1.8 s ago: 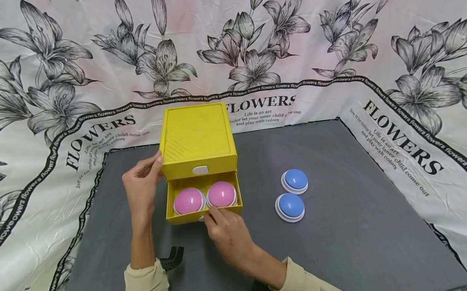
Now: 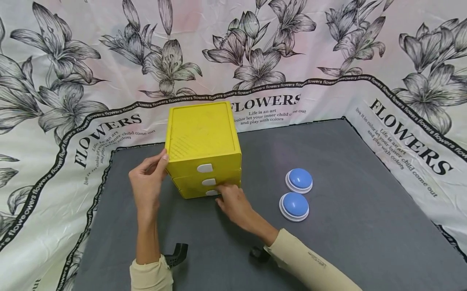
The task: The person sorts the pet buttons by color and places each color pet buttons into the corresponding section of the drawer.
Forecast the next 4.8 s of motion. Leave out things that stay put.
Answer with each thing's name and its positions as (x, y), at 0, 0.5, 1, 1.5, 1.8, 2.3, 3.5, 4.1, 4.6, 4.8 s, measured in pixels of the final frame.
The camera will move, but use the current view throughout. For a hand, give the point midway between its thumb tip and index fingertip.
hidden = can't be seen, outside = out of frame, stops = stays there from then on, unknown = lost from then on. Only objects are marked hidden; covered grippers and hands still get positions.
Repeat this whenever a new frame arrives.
yellow drawer with white handle: (209, 192) (210, 192) (210, 196) (212, 207) stops
blue pet button: (299, 179) (299, 179) (299, 179) (299, 179) (299, 179) (299, 179) (296, 179) (296, 175) (282, 175) (265, 182)
right hand: (218, 194) (220, 195) (223, 204) (227, 224) (228, 229) (224, 218) (289, 175) (292, 171) (279, 172) (263, 179)

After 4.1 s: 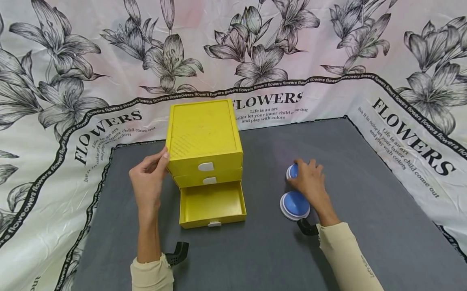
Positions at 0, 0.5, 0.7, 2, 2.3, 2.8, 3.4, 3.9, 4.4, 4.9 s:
blue pet button: (298, 175) (285, 175) (267, 182) (197, 207) stops
right hand: (294, 171) (281, 171) (265, 179) (194, 206) (194, 208) (210, 197) (268, 185) (284, 198) (290, 203) (285, 198)

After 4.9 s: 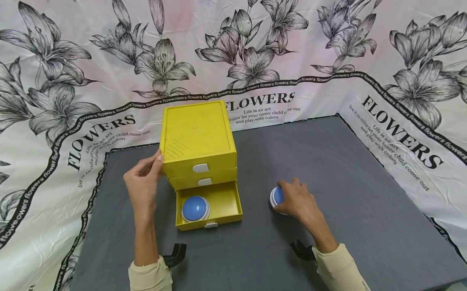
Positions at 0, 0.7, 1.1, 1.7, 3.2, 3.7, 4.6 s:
yellow drawer with white handle: (209, 208) (209, 208) (209, 208) (209, 208) (209, 208) (208, 207) (205, 194)
blue pet button: (283, 200) (226, 196) (217, 200) (216, 202) (210, 199) stops
right hand: (280, 197) (229, 194) (219, 200) (220, 201) (223, 228) (219, 224) (218, 198)

